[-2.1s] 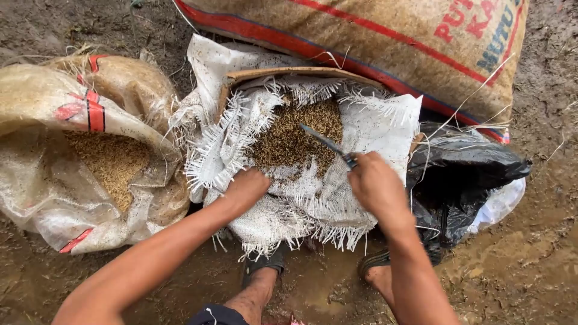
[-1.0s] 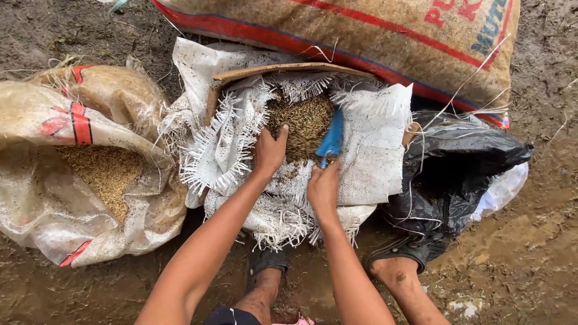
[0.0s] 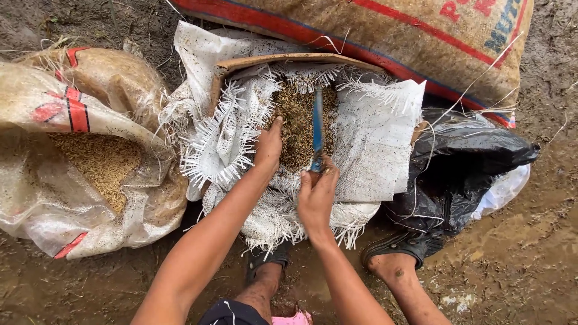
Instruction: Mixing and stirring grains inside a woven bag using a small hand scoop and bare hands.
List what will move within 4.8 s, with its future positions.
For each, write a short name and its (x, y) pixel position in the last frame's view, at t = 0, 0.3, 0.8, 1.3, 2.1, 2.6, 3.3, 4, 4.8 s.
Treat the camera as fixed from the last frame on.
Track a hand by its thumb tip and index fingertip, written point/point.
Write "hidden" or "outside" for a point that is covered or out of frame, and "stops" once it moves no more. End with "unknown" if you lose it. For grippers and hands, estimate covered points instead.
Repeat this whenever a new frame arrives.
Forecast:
blue hand scoop: (317, 144) (335, 121) (322, 129) (322, 120) (328, 130) (308, 114) (329, 107) (321, 119) (328, 142)
dark mixed grain pile: (302, 126) (303, 124) (294, 127) (296, 136) (294, 140) (284, 134) (292, 138) (290, 139) (299, 139)
left hand: (283, 117)/(260, 130) (288, 91)/(285, 100) (286, 72)/(275, 86) (302, 93)/(296, 98) (299, 110)/(292, 116) (260, 86)/(257, 88) (280, 103)/(272, 110) (279, 98)/(271, 104) (289, 109)/(273, 103)
right hand: (305, 174)/(317, 158) (328, 150)/(337, 138) (324, 157)/(330, 144) (317, 141)/(327, 127) (320, 161)/(330, 151) (321, 145)/(322, 130) (336, 134)/(338, 112) (333, 149)/(339, 131) (314, 172)/(328, 165)

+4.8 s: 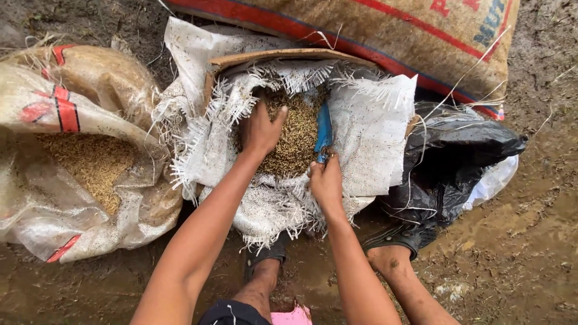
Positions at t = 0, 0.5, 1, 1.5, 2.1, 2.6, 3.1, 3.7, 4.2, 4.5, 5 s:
blue hand scoop: (323, 137) (319, 145) (322, 145) (334, 138) (317, 148) (324, 139) (313, 158) (324, 122) (325, 133) (310, 140) (322, 133)
dark mixed grain pile: (294, 135) (293, 141) (278, 133) (296, 130) (298, 125) (296, 128) (303, 124) (293, 135) (293, 133) (299, 126) (289, 130)
left hand: (285, 105)/(268, 100) (297, 111)/(297, 110) (290, 190)/(290, 182) (275, 125)/(275, 116) (268, 103)/(278, 121) (276, 120)/(262, 122) (273, 108)/(274, 112) (295, 86)/(282, 91) (273, 104)/(273, 116) (290, 110)/(279, 104) (259, 109)/(253, 122)
right hand: (311, 168)/(324, 161) (313, 167)/(313, 163) (323, 178)/(325, 174) (324, 168)/(324, 166) (310, 169)/(317, 154) (315, 168)/(322, 155) (310, 169)/(310, 161) (317, 154)/(324, 140) (320, 165)/(327, 152) (300, 167)/(302, 160) (318, 169)/(326, 153)

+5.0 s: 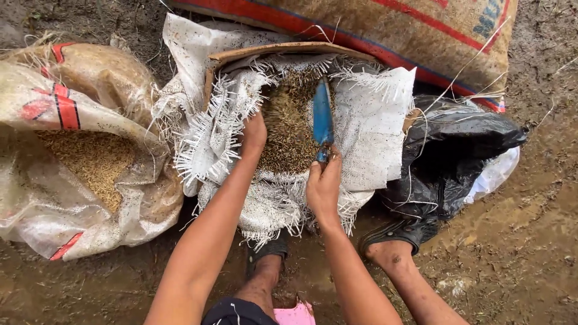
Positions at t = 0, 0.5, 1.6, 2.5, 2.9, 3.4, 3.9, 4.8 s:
blue hand scoop: (322, 128) (314, 123) (309, 125) (303, 104) (302, 97) (287, 110) (298, 107) (327, 133)
left hand: (258, 106)/(254, 119) (294, 87)/(283, 88) (281, 90)/(277, 93) (276, 70)/(280, 77) (268, 55)/(270, 70) (255, 43)/(253, 72) (261, 53)/(270, 64) (273, 101)/(266, 88)
right hand: (319, 165)/(327, 149) (312, 152)/(317, 134) (322, 161)/(326, 138) (311, 134)/(314, 114) (319, 123)/(315, 104) (313, 132)/(302, 112) (317, 138)/(314, 121) (326, 163)/(329, 153)

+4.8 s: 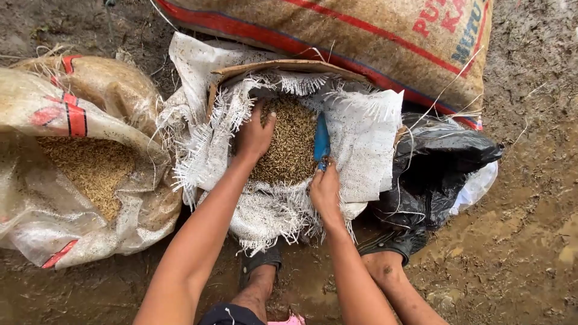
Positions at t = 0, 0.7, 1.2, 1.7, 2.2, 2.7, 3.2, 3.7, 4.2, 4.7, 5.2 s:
blue hand scoop: (322, 146) (309, 160) (330, 152) (336, 150) (312, 145) (296, 166) (299, 155) (310, 133) (308, 138) (294, 167) (302, 163)
dark mixed grain pile: (287, 142) (285, 144) (272, 135) (274, 133) (285, 136) (293, 131) (289, 132) (286, 136) (288, 138) (293, 133) (294, 131)
left hand: (271, 115)/(265, 103) (270, 125)/(270, 116) (291, 158)/(310, 138) (305, 161)/(318, 153) (276, 129)/(261, 105) (268, 115)/(266, 119) (257, 122)/(257, 121) (256, 126)/(258, 123) (291, 110)/(277, 111) (268, 97)/(269, 99) (267, 108)/(269, 110)
right hand: (320, 174)/(323, 165) (312, 180)/(307, 172) (329, 179)/(328, 177) (335, 179)/(334, 181) (309, 170)/(307, 162) (291, 169)/(292, 163) (296, 166)/(298, 161) (310, 166)/(303, 169) (303, 159)/(296, 162) (296, 165)/(300, 162) (304, 163)/(299, 168)

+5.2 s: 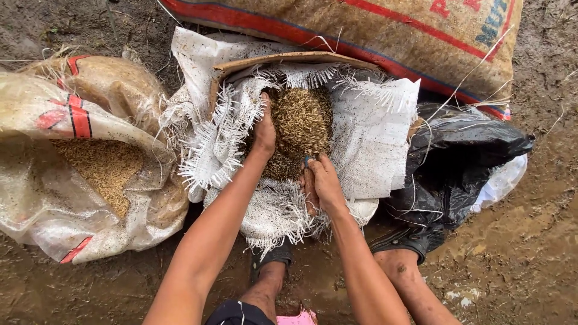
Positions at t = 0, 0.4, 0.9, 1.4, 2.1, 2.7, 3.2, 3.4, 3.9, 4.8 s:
blue hand scoop: (308, 160) (313, 121) (320, 134) (303, 173) (333, 132) (321, 135) (294, 154) (278, 165) (335, 130) (306, 173)
dark mixed grain pile: (300, 126) (293, 133) (294, 132) (301, 126) (292, 127) (292, 138) (297, 125) (298, 125) (301, 130) (308, 124)
left hand: (270, 103)/(274, 104) (265, 112)/(268, 111) (284, 110)/(277, 120) (268, 105)/(283, 131) (296, 184)/(308, 148) (289, 101)/(289, 93) (256, 90)/(245, 109) (254, 94)/(250, 104) (278, 105)/(264, 113) (273, 115)/(276, 110)
right hand: (310, 159)/(305, 165) (311, 158)/(307, 163) (315, 156)/(314, 154) (289, 162)/(292, 160) (331, 160)/(334, 155) (326, 163)/(323, 165) (304, 178)/(310, 167) (296, 181)/(297, 167) (333, 159)/(345, 149) (309, 165)/(310, 165)

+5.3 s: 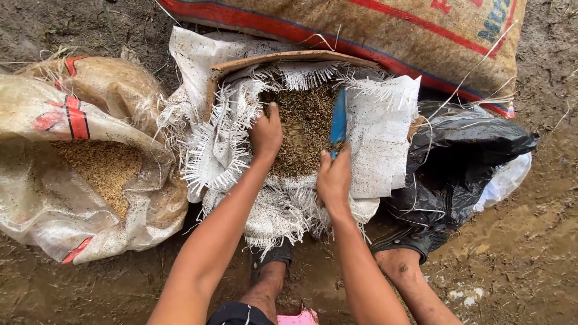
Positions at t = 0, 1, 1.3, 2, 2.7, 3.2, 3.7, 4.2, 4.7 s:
blue hand scoop: (338, 129) (311, 131) (304, 169) (307, 128) (328, 117) (313, 126) (306, 173) (301, 126) (318, 137)
dark mixed grain pile: (302, 129) (293, 131) (301, 125) (295, 133) (292, 131) (289, 133) (299, 125) (292, 131) (296, 124)
left hand: (274, 104)/(282, 126) (277, 98)/(270, 107) (268, 99)/(272, 99) (263, 117)/(273, 124) (286, 85)/(269, 90) (284, 85)/(285, 83) (267, 101)/(274, 106) (263, 99)/(281, 116) (283, 124)/(282, 134)
right hand: (328, 157)/(334, 148) (302, 151)/(302, 150) (305, 156)/(304, 153) (310, 161)/(308, 161) (321, 143)/(329, 136) (308, 147)/(308, 145) (307, 159)/(305, 153) (298, 164)/(300, 157) (309, 158)/(316, 152)

